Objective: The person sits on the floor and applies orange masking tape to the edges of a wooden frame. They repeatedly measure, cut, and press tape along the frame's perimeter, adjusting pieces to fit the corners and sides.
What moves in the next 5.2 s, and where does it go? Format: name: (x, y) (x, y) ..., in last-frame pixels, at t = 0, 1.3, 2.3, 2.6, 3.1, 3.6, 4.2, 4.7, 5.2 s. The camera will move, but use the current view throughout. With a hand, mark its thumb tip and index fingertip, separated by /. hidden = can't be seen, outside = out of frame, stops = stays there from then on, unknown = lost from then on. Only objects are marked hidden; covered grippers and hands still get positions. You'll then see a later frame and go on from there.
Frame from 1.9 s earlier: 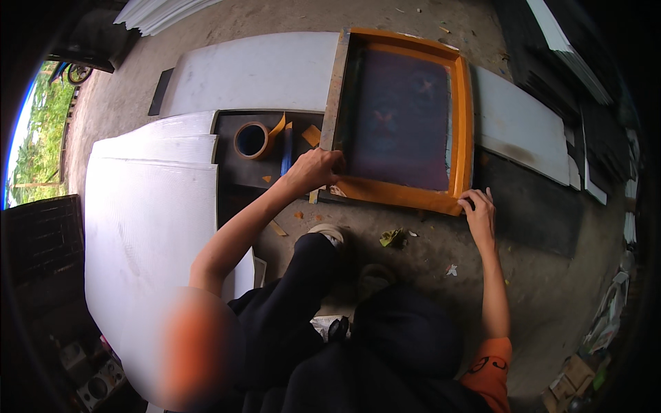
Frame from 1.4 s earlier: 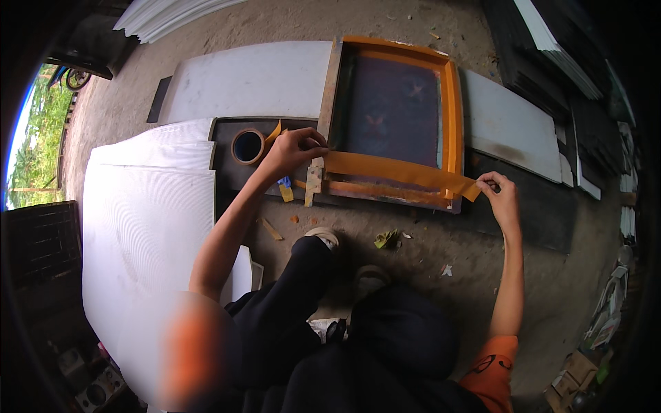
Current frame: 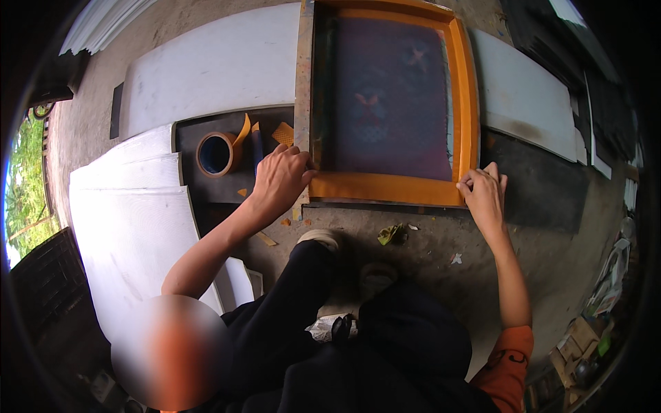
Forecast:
left hand: (312, 173)/(306, 168) (310, 168)/(311, 164) (310, 173)/(313, 167) (310, 170)/(312, 164) (328, 169)/(334, 150) (392, 186)/(420, 187) (426, 188)/(446, 194) (426, 185)/(442, 190) (421, 168)/(448, 178)
right hand: (461, 185)/(466, 184) (454, 181)/(457, 179) (452, 180)/(456, 176) (453, 180)/(456, 174) (464, 157)/(476, 138) (460, 151)/(477, 135) stops

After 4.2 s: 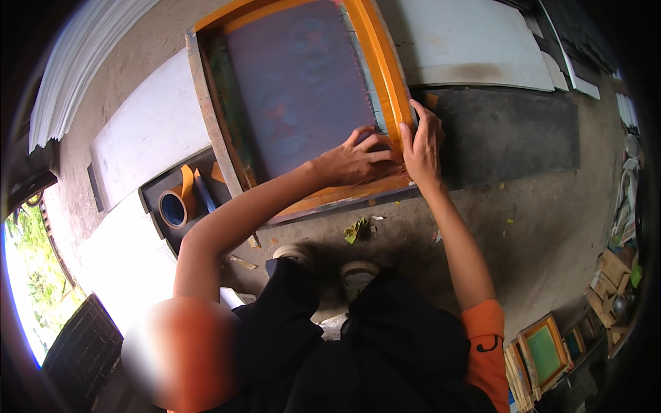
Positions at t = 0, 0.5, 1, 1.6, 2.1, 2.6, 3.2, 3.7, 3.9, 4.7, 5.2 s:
wooden screen printing frame: (302, 98) (298, 97) (299, 98) (309, 97) stops
strip of orange tape: (337, 192) (336, 195) (334, 189) (321, 191) (312, 188) (312, 190) (312, 189) (311, 188) (303, 187) (296, 187) (292, 183)
left hand: (376, 176)/(401, 174) (375, 172)/(395, 171) (364, 156)/(397, 157) (242, 156)/(218, 139) (221, 161)/(220, 149) (224, 161)/(223, 149) (225, 161)/(224, 149) (224, 161)/(223, 149) (224, 163)/(223, 151) (245, 173)/(240, 160) (247, 182)/(248, 178)
right hand: (402, 124)/(414, 101) (404, 121)/(416, 102) (402, 123)/(416, 104) (398, 148)/(412, 121) (386, 179)/(357, 181) (312, 175)/(293, 178) (277, 174)/(267, 178) (333, 180)/(312, 180) (329, 176)/(314, 172) (277, 175)/(280, 171) (274, 173)/(272, 171)

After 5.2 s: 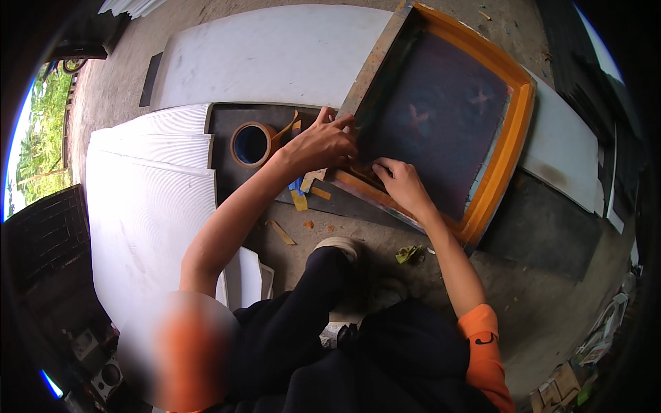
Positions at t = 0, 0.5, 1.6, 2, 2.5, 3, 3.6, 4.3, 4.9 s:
strip of orange tape: (388, 187) (398, 198) (393, 194) (386, 192) (397, 196) (395, 195) stops
left hand: (347, 163)/(350, 159) (332, 151)/(335, 136) (321, 146)/(320, 130) stops
right hand: (376, 169)/(372, 166) (431, 201)/(408, 194) (425, 206)/(414, 198) (393, 198)/(392, 189) (356, 178)/(357, 178) (373, 183)/(372, 177) (398, 188)/(409, 175) (357, 158)/(365, 139) (360, 155)/(363, 136)

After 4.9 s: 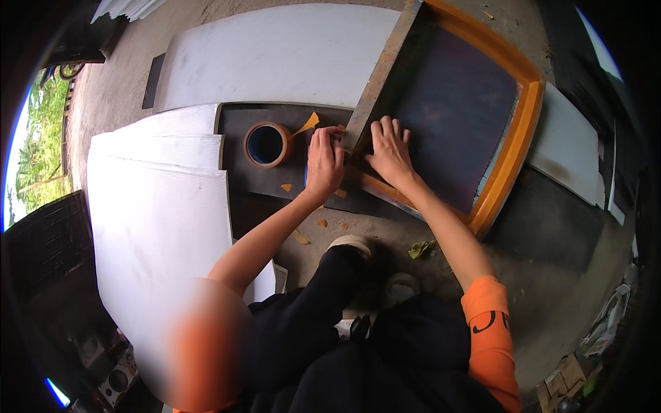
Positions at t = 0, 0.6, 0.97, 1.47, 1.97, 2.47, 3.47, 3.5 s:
strip of orange tape: (405, 190) (409, 193) (410, 192) (411, 193) (409, 195) (412, 196) (414, 202) (406, 199)
right hand: (372, 152)/(375, 135) (438, 206)/(453, 196) (404, 179)/(425, 161) (456, 213)/(466, 187) (435, 222)/(446, 220) (359, 178)/(366, 179) (372, 198)/(377, 184) (382, 204)/(389, 189)

